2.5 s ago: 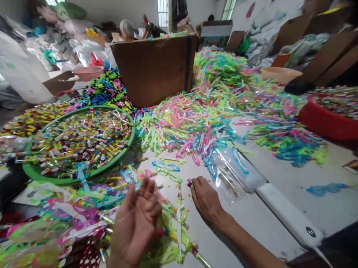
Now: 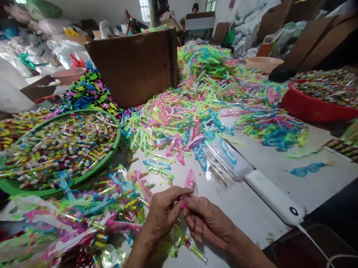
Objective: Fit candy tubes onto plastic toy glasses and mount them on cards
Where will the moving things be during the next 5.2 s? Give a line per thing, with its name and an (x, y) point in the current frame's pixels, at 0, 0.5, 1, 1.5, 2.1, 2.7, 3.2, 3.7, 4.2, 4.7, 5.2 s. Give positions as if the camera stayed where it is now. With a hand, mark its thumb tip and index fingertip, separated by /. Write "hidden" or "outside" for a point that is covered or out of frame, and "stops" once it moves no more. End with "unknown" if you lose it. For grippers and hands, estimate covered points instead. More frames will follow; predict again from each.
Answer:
pink toy glasses: (189, 186) (218, 211) (223, 212) (218, 209) (192, 193) (210, 215) (92, 188) (95, 185) hidden hidden hidden
green toy glasses: (161, 173) (161, 173) (161, 173) (161, 173) (161, 173) (161, 173) (161, 173) (158, 175) (173, 199) (183, 201) (188, 208)
clear tube of colorful candy: hidden hidden (173, 221) (171, 224) (165, 219) (171, 238) (114, 213) hidden hidden hidden hidden
clear tube of colorful candy: hidden hidden hidden hidden hidden hidden (111, 224) (122, 220) (152, 247) (160, 231) (161, 239)
left hand: (186, 198)/(193, 189) (180, 212)/(185, 202) (184, 217)/(189, 208) (189, 222)/(190, 217) (181, 212)/(183, 215) (183, 229)/(185, 236) (100, 199)/(117, 187) (118, 205)/(127, 191) (153, 224)/(165, 220) (170, 221)/(170, 210) (173, 230)/(175, 226)
right hand: (186, 196)/(183, 215) (190, 223)/(182, 229) (193, 221)/(188, 234) (194, 222)/(188, 233) (183, 210)/(184, 227) (187, 227)/(184, 232) (174, 188)/(171, 189) (171, 176)/(170, 178) (167, 209)/(167, 207) (174, 214)/(172, 214) (177, 223)/(177, 225)

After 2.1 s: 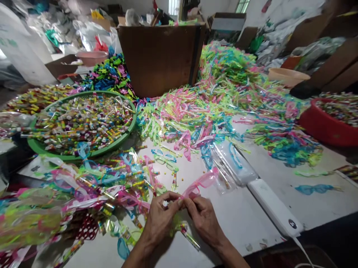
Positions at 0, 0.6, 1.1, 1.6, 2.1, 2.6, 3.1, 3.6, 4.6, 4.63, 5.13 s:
pink toy glasses: (199, 185) (216, 205) (110, 160) (112, 159) hidden hidden hidden hidden hidden hidden hidden
green toy glasses: (166, 163) (166, 163) (166, 163) (165, 165) (182, 185) (192, 188) (196, 195) (214, 226) (166, 180) (140, 175) hidden
clear tube of colorful candy: (169, 203) (174, 219) (125, 186) hidden hidden hidden hidden hidden hidden hidden hidden
clear tube of colorful candy: hidden hidden (122, 195) (132, 194) (155, 223) (164, 212) (165, 218) (163, 220) (149, 206) (149, 206) hidden
left hand: (186, 199)/(186, 203) (187, 213)/(187, 220) (116, 172)/(130, 165) (130, 180)/(139, 171) (159, 204)/(168, 204) (174, 205)/(174, 196) (178, 212)/(179, 210) (178, 219)/(179, 214) (151, 202)/(154, 201) (143, 195)/(148, 195) (103, 171)/(112, 159)
right hand: (187, 198)/(185, 213) (190, 213)/(185, 217) (180, 178)/(177, 179) (176, 169)/(175, 170) (175, 193)/(174, 192) (181, 198)/(178, 199) (182, 206)/(182, 209) (183, 217)/(179, 216) (175, 211)/(173, 198) (175, 209)/(173, 193) (173, 163)/(173, 161)

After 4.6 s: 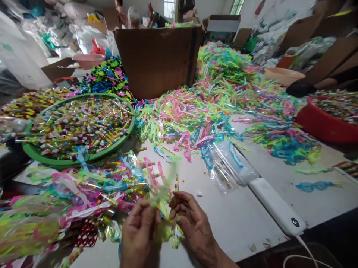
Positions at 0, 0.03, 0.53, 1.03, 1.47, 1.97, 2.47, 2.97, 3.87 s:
green toy glasses: (167, 182) (141, 178) hidden hidden hidden hidden hidden hidden hidden
blue toy glasses: (164, 155) (164, 155) (164, 155) (164, 155) (169, 151) (226, 179) (225, 178) (228, 167) (238, 161)
left hand: (152, 206)/(155, 205) (144, 200)/(149, 199) (102, 176)/(111, 163) (139, 178)/(142, 174) (171, 198)/(171, 198) (176, 159)/(178, 160) unknown
right hand: (177, 214)/(174, 201) (177, 213)/(175, 196) (173, 165)/(174, 163) (174, 161)/(172, 161) (171, 159)/(172, 158) (208, 182)/(205, 180) (206, 184)/(203, 184) (209, 173)/(206, 172) (221, 166)/(217, 166)

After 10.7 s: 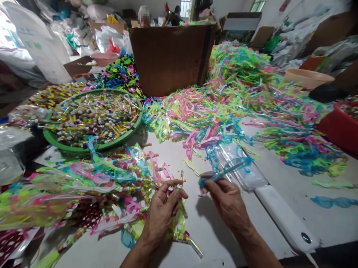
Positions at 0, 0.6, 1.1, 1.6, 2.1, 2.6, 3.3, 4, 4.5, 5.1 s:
blue toy glasses: (225, 172) (209, 187) (218, 193) (218, 195) (220, 201) (163, 167) (163, 159) (163, 152) stops
green toy glasses: (193, 168) (193, 168) (193, 168) (193, 168) (193, 168) (193, 168) (193, 168) (191, 184) (202, 189) (200, 195)
clear tube of colorful candy: (176, 186) (180, 195) (183, 201) (183, 203) (183, 206) hidden hidden (175, 167) stops
clear tube of colorful candy: (168, 194) (168, 200) (173, 204) (172, 206) (173, 210) (143, 199) (152, 202) (160, 203) (170, 201) (166, 209)
left hand: (182, 187)/(182, 182) (182, 194)/(183, 192) (188, 201)/(189, 198) (187, 201)/(188, 198) (187, 203)/(187, 201) (159, 190)/(158, 197) (151, 176)/(165, 174) (175, 197)/(177, 200) (177, 200)/(179, 195) (176, 208)/(178, 203)
right hand: (208, 180)/(203, 179) (190, 194)/(188, 195) (195, 198)/(192, 200) (195, 201)/(192, 202) (192, 202)/(190, 204) (179, 199)/(176, 191) (208, 176)/(203, 177) (179, 200)/(177, 196) (187, 199)/(184, 198) (183, 204)/(180, 207)

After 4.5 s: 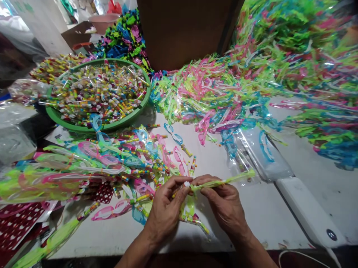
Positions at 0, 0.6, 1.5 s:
green toy glasses: (223, 181) (220, 186) (221, 193)
clear tube of colorful candy: (182, 188) (177, 197) (178, 199)
left hand: (189, 188)/(192, 183) (189, 197)/(190, 191) (186, 199)/(189, 193)
right hand: (202, 189)/(199, 188) (197, 194)/(193, 196) (196, 196)/(191, 196)

